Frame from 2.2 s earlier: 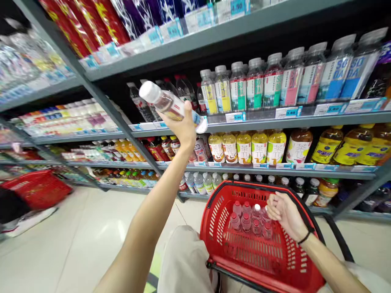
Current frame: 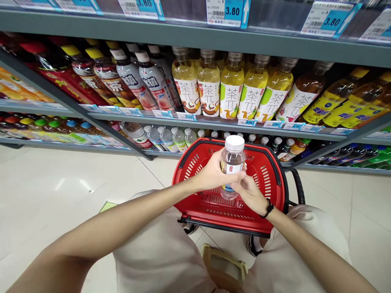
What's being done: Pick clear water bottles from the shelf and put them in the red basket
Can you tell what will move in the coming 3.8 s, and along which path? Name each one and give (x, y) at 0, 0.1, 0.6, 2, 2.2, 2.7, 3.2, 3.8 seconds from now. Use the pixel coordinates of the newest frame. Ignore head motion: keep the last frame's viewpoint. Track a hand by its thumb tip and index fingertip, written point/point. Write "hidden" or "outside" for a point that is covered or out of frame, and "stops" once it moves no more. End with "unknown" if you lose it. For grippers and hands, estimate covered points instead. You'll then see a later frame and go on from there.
right hand: (227, 185)/(221, 173) (228, 184)/(221, 173) (229, 183)/(221, 173) (229, 183)/(221, 175) (230, 183)/(221, 175) (228, 183)/(223, 174) (226, 184)/(230, 166) (226, 184)/(230, 167)

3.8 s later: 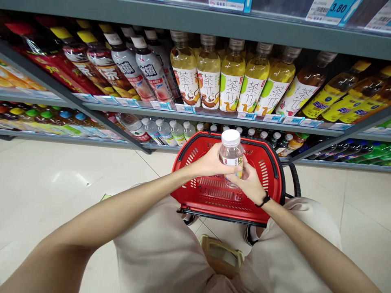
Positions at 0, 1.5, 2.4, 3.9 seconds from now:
left hand: (243, 175)/(244, 158) (243, 176)/(244, 161) (242, 174)/(244, 159) (231, 134)/(232, 143)
right hand: (225, 174)/(229, 159) (225, 176)/(228, 158) (225, 175)/(228, 159) (242, 158)/(230, 172)

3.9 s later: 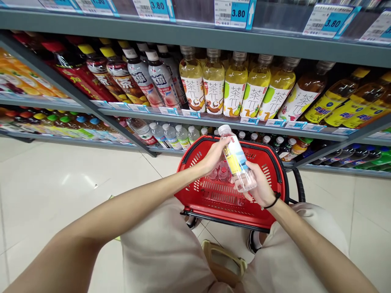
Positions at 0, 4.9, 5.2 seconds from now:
clear soda water bottle with white cap and yellow label: (236, 159) (227, 152) (227, 152)
left hand: (234, 137)/(235, 146) (213, 121)/(219, 138) unknown

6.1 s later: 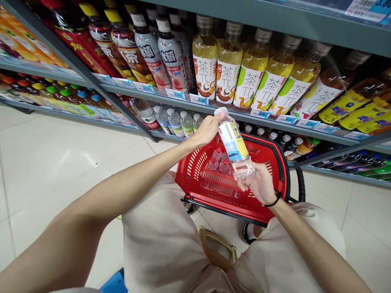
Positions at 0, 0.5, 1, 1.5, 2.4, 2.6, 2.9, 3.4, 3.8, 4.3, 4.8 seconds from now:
left hand: (226, 110)/(228, 128) (225, 111)/(229, 127) (225, 112)/(229, 127) (225, 112)/(228, 128) (222, 109)/(229, 126) (211, 100)/(231, 122) (204, 97)/(230, 116) (209, 104)/(225, 115) (214, 104)/(229, 115) (210, 100)/(230, 113) (227, 107)/(231, 123)
right hand: (251, 161)/(237, 171) (250, 161)/(236, 170) (250, 161)/(236, 172) (249, 162)/(235, 171) (248, 162)/(236, 171) (241, 165)/(237, 168) (241, 165)/(248, 151) (246, 166)/(261, 148) (242, 168)/(257, 151) (250, 164)/(259, 153) (268, 154)/(253, 168)

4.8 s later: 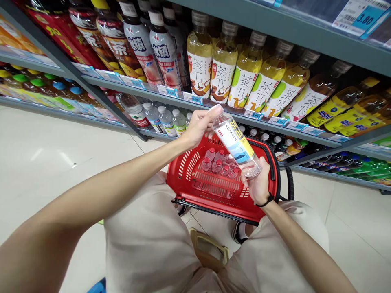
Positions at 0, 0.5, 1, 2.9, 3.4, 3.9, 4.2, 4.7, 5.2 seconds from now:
clear soda water bottle with white cap and yellow label: (235, 142) (231, 143) (228, 145) (208, 171) (205, 174) (202, 176) stops
left hand: (223, 107)/(226, 123) (220, 108)/(214, 126) (223, 118)/(215, 126) (213, 176)/(202, 170) unknown
right hand: (262, 155)/(247, 168) (253, 154)/(238, 170) (247, 156)/(230, 173) (238, 183)/(238, 183) unknown

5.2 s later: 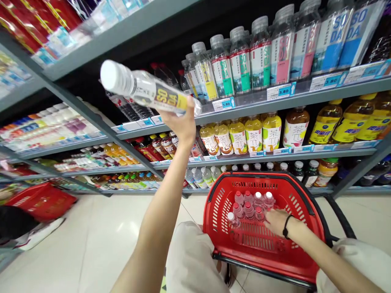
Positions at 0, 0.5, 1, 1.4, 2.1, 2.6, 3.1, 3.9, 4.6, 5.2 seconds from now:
clear soda water bottle with white cap and yellow label: (153, 91) (249, 182) (255, 193) (254, 193) (258, 192) (259, 192) (258, 189) (255, 202) (251, 201) (251, 204)
left hand: (190, 97)/(183, 97) (258, 192)/(249, 173) (259, 194)/(255, 175) (258, 192)/(255, 175) (257, 191)/(256, 170) (263, 197)/(256, 174) (258, 191)/(252, 171) (258, 202)/(247, 184) (259, 200)/(241, 186) (260, 208)/(240, 190)
right hand: (265, 220)/(266, 219) (260, 190)/(250, 192) (257, 198)/(244, 213) (260, 195)/(248, 215) (258, 192)/(249, 198) (261, 192)/(254, 194) (263, 190)/(253, 193) (254, 206)/(244, 222) (252, 203)/(244, 216) (252, 205)/(243, 224)

